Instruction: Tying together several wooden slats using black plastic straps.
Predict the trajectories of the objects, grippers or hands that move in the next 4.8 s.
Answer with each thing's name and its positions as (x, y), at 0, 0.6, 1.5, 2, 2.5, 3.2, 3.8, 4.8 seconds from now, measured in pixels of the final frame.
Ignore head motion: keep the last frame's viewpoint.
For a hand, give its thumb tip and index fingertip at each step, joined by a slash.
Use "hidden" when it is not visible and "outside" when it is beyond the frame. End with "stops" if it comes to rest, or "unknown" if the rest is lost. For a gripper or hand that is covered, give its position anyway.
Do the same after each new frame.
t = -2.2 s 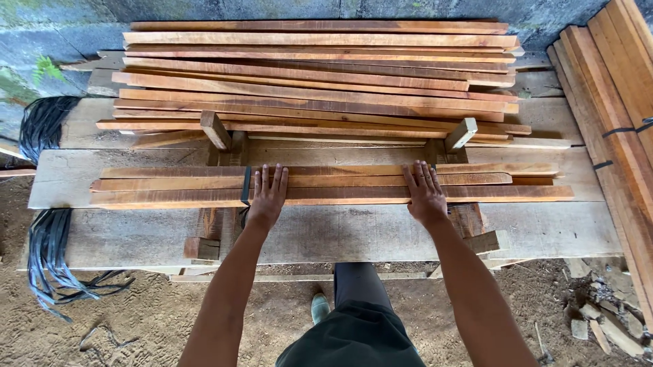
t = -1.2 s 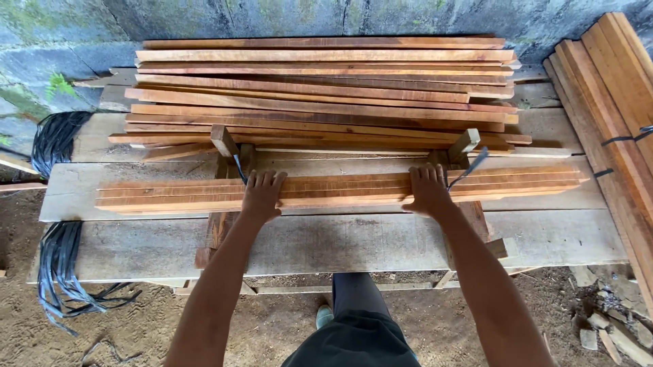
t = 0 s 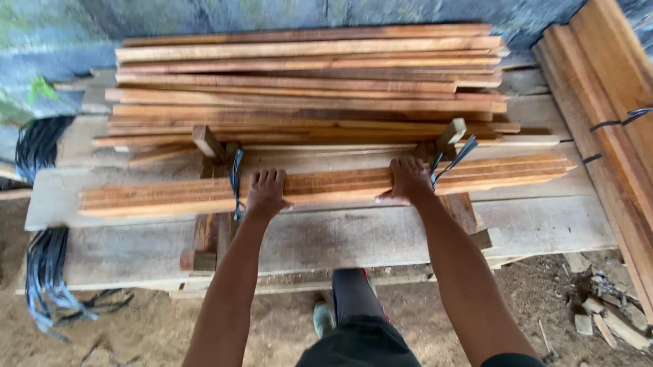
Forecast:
strapped bundle of wooden slats: (331, 187) (318, 197) (322, 187) (328, 185) (329, 186) (332, 187) (339, 189) (322, 185)
left hand: (285, 209)/(281, 178) (319, 208)/(313, 182) (405, 196)/(407, 174) (410, 195)/(409, 174) (424, 204)/(412, 170) (454, 198)/(452, 167) (466, 195)/(460, 169) (299, 204)/(299, 173)
right hand: (380, 202)/(394, 170) (395, 204)/(393, 175) (505, 192)/(512, 166) (500, 196)/(502, 168) (485, 194)/(480, 167) (476, 195)/(476, 165) (472, 198)/(475, 170) (363, 199)/(369, 170)

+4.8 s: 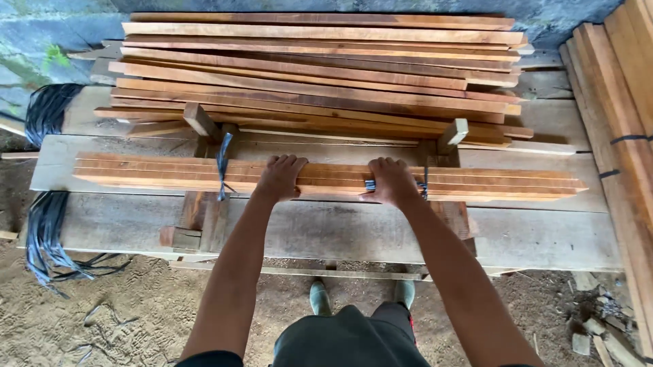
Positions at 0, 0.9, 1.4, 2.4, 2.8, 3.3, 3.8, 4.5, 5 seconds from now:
strapped bundle of wooden slats: (322, 178) (319, 180) (315, 182) (324, 181) (321, 182) (316, 181) (301, 181) (297, 186) (309, 182)
left hand: (299, 195)/(301, 164) (299, 194)/(296, 168) (294, 197)/(302, 159) (168, 193)/(162, 158) (164, 192)/(158, 159) (162, 191)/(156, 159) (144, 166)/(145, 155) (79, 162)/(120, 148) (115, 158)/(140, 154)
right hand: (362, 197)/(372, 168) (361, 199)/(374, 171) (341, 199)/(358, 172) (239, 195)/(249, 163) (239, 194)/(253, 163) (234, 193)/(254, 168) (211, 182)/(231, 147) (182, 190)/(212, 165) (178, 189)/(209, 166)

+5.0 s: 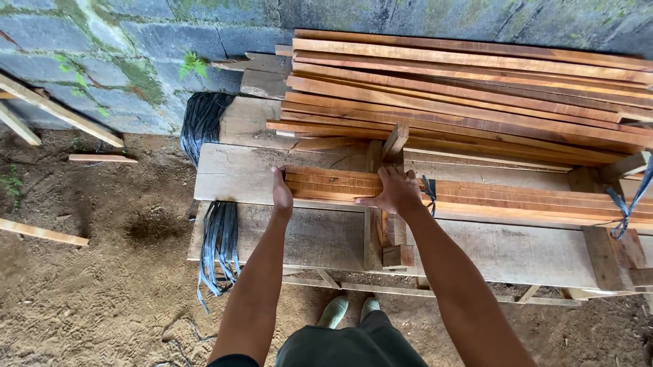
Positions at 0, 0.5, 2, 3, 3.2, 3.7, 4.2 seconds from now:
strapped bundle of wooden slats: (520, 202) (515, 204) (507, 207) (501, 203) (499, 203) (499, 219) (496, 202)
left hand: (273, 167)/(285, 163) (276, 166)/(287, 167) (454, 175)/(440, 178) (469, 217)/(452, 189) (469, 215)/(452, 187) (474, 230)/(454, 201) (476, 200)/(451, 181)
right hand: (358, 203)/(381, 180) (357, 204)/(381, 182) (482, 225)/(487, 189) (525, 218)/(551, 196) (525, 218)/(548, 195) (526, 234)/(544, 211) (526, 201)/(535, 191)

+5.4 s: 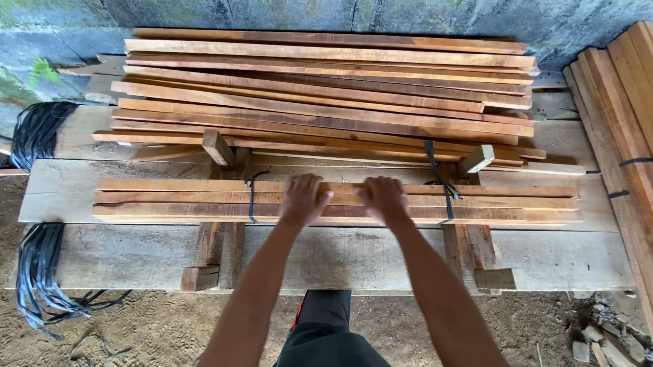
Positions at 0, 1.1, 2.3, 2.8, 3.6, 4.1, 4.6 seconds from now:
strapped bundle of wooden slats: (343, 203) (342, 203) (335, 208) (345, 211) (357, 117) (395, 134) (517, 195)
left hand: (328, 191)/(319, 180) (296, 191)/(291, 177) (302, 223)/(282, 228) (291, 212)/(305, 216) (295, 110)/(299, 123) (359, 96)/(337, 112) (511, 151)/(461, 148)
right hand: (361, 191)/(370, 194) (392, 191)/(408, 190) (371, 186)/(381, 190) (364, 199)/(370, 201) (397, 152)/(419, 123) (424, 169)/(463, 121) (536, 245)/(569, 235)

